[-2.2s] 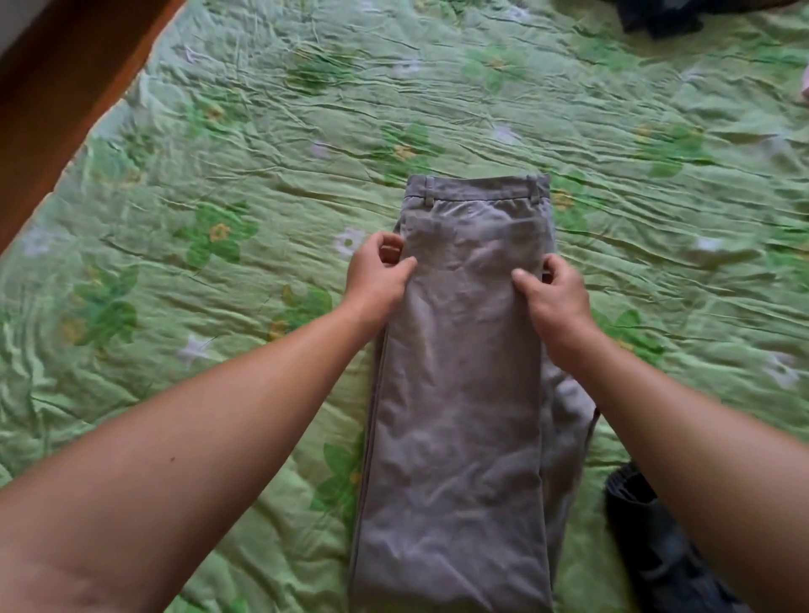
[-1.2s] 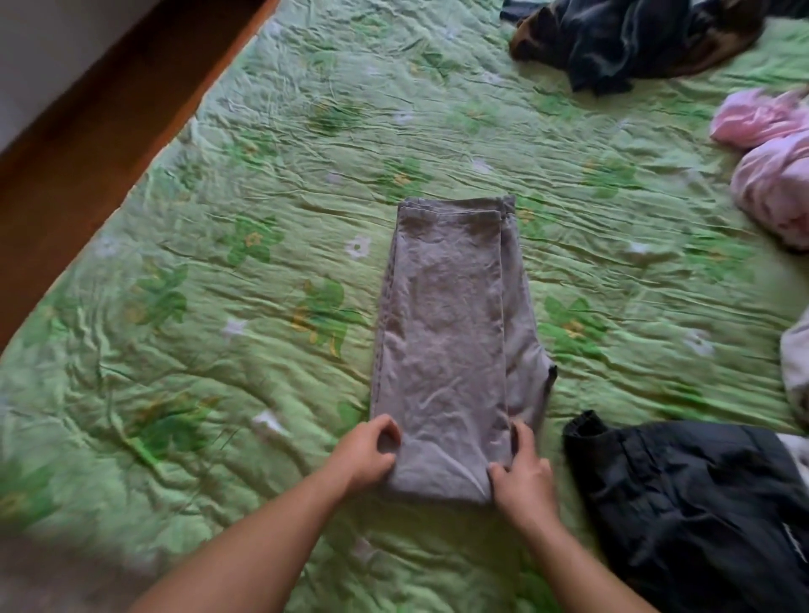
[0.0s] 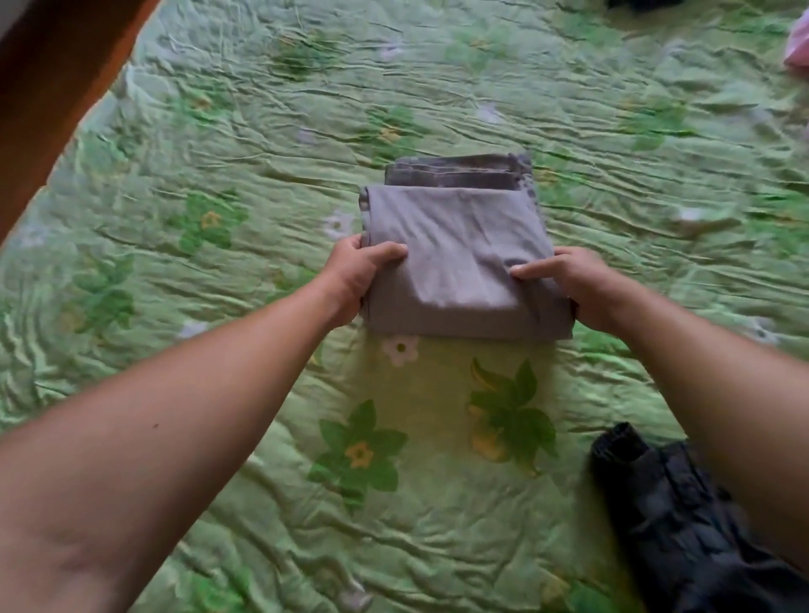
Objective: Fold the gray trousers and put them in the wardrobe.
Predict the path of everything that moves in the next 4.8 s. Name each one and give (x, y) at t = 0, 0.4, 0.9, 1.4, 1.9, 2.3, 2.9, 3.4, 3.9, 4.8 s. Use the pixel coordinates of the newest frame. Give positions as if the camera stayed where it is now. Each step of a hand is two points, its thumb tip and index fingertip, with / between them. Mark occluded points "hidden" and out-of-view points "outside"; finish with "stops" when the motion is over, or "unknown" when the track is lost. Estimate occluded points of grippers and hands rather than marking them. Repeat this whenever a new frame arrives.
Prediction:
light gray trousers: (458, 253) (464, 278) (468, 344) (463, 307) (463, 297) (466, 303) (464, 297) (453, 292) (463, 307) (469, 378)
left hand: (410, 252)/(401, 246) (414, 316)/(419, 299) (385, 394)/(408, 359) (406, 280)/(408, 271) (393, 276)/(383, 259) (372, 332)/(374, 314) (384, 298)/(366, 254) (432, 290)/(419, 250) (431, 256)/(415, 223) (414, 459)/(407, 412)
right hand: (508, 276)/(511, 267) (519, 322)/(503, 313) (540, 387)/(512, 360) (510, 271)/(499, 285) (512, 271)/(510, 267) (537, 362)/(518, 344) (524, 300)/(563, 257) (464, 283)/(479, 247) (493, 254)/(501, 218) (510, 482)/(512, 425)

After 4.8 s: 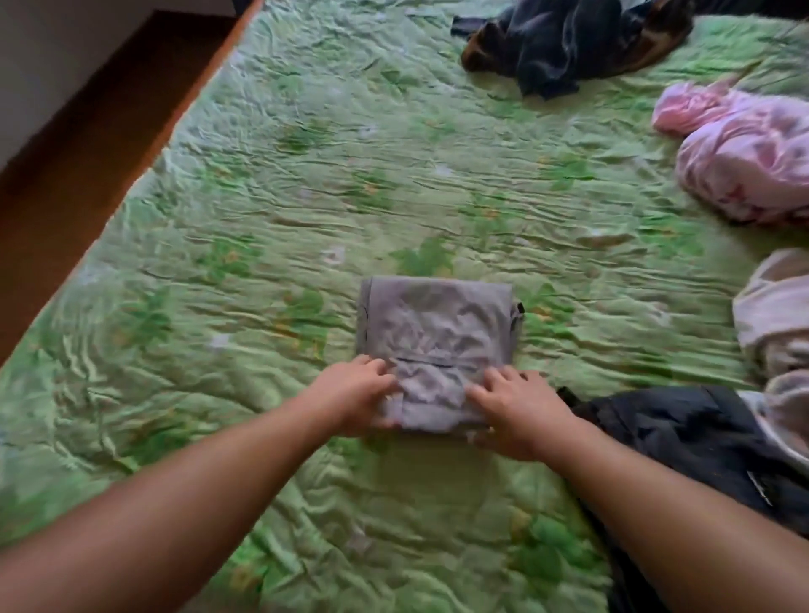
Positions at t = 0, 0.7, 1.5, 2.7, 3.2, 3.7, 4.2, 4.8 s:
light gray trousers: (437, 354) (438, 348) (438, 348) (584, 285) hidden hidden hidden hidden
left hand: (399, 415)/(392, 384) (422, 352)/(414, 315) (415, 372)/(391, 331) (512, 264)/(518, 200) unknown
right hand: (471, 426)/(472, 387) (426, 348)/(440, 315) (453, 383)/(481, 343) (687, 289)/(679, 224) unknown

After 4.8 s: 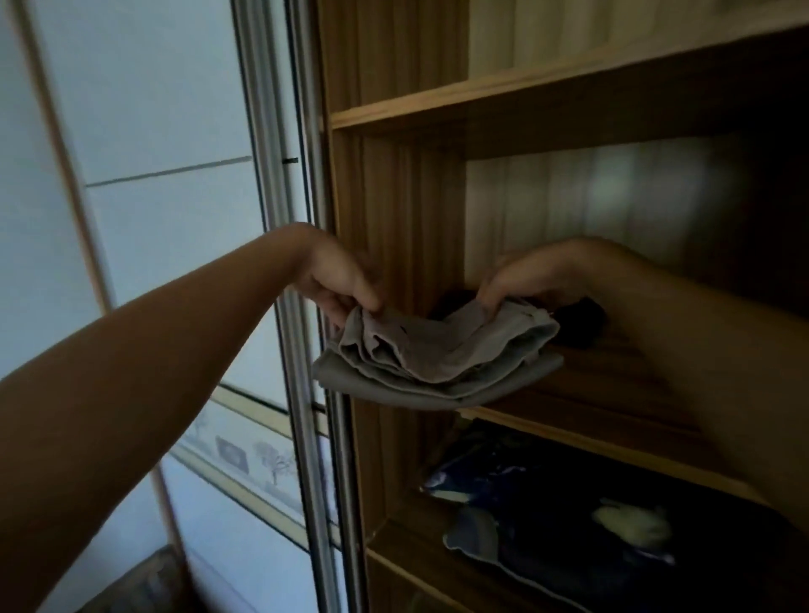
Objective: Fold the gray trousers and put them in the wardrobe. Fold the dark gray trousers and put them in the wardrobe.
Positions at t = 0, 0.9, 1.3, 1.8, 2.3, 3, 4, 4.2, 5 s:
light gray trousers: (436, 356) (660, 400) (658, 400) (659, 403) (655, 399) (606, 409) hidden hidden hidden
left hand: (378, 317)/(383, 326) (608, 355)/(605, 343) (641, 376)/(622, 345) (632, 367)/(613, 353) (631, 366)/(614, 349) (407, 370)/(392, 357) unknown
right hand: (488, 326)/(490, 331) (700, 370)/(714, 359) (654, 375)/(700, 358) (667, 368)/(691, 365) (671, 365)/(694, 366) (484, 367)/(497, 364) outside unknown

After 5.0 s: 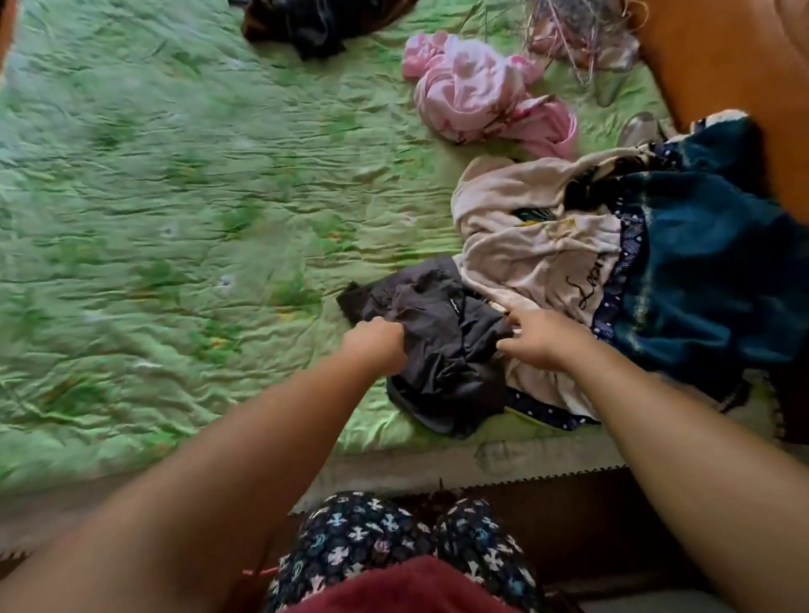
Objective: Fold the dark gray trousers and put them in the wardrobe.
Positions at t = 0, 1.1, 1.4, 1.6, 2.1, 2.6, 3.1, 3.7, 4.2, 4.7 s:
dark gray trousers: (440, 344) (435, 342) (433, 335) (440, 306) (443, 73) outside (445, 55) (332, 68) (210, 30) outside
left hand: (403, 352)/(395, 342) (413, 316)/(409, 314) (402, 303)/(407, 297) (390, 256)/(393, 250) outside unknown
right hand: (496, 345)/(500, 329) (443, 297)/(450, 294) (428, 276)/(429, 278) (430, 209)/(426, 221) outside unknown

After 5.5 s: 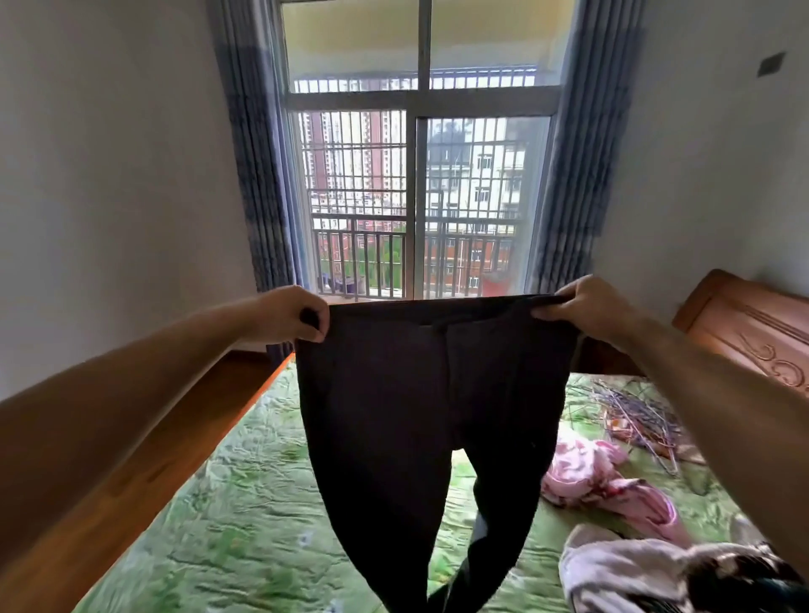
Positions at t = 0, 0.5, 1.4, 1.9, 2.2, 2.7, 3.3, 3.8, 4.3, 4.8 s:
dark gray trousers: (432, 430) (457, 430) (457, 386) (443, 428) (443, 450) (430, 419) (435, 415) (436, 412) (445, 388) (421, 368)
left hand: (317, 340)/(327, 334) (334, 321)/(334, 324) (341, 239)/(333, 246) (444, 285)/(442, 291) (456, 328)/(445, 318) (404, 291)/(421, 275) (376, 278)/(393, 254) (395, 273)/(384, 259) (440, 240)/(436, 224) (418, 208)/(415, 194)
right hand: (532, 317)/(543, 320) (565, 316)/(577, 315) (576, 238)/(592, 243) (470, 275)/(467, 290) (490, 261)/(463, 299) (478, 331)/(484, 281) (484, 292)/(498, 273) (481, 286)/(480, 263) (488, 364)/(485, 346) (505, 345)/(498, 349)

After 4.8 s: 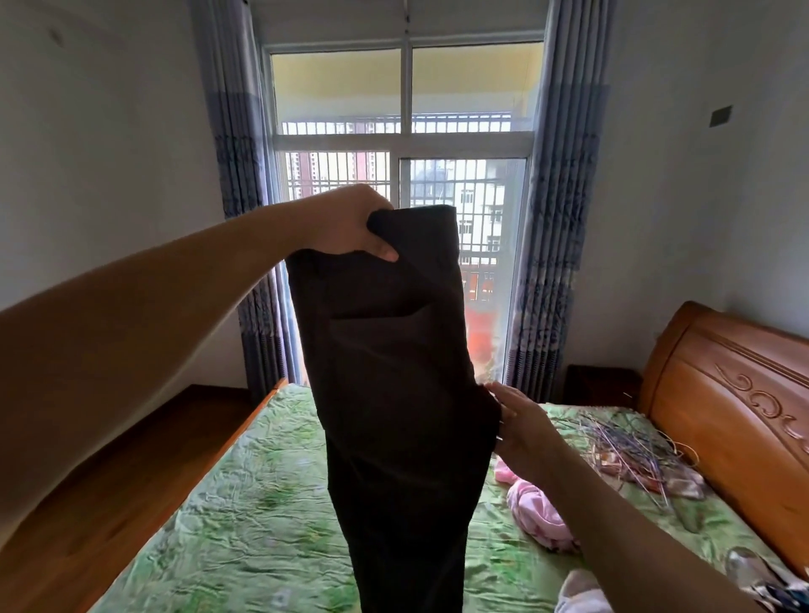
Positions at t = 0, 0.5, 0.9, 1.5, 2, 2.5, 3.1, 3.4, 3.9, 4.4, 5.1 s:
dark gray trousers: (398, 417) (401, 410) (403, 433) (421, 426) (430, 435) outside (384, 581) (384, 581) outside outside outside
left hand: (394, 255)/(391, 242) (359, 253)/(359, 241) (405, 282)/(399, 267) (345, 256)/(330, 230) (367, 264)/(358, 242) (358, 516)/(355, 501) (380, 544)/(368, 500) outside outside outside outside
right hand: (484, 390)/(478, 393) (480, 405)/(492, 400) (423, 299)/(430, 282) (465, 274)/(456, 246) (491, 290)/(485, 258) (440, 509)/(439, 499) (408, 535)/(424, 499) outside outside outside outside

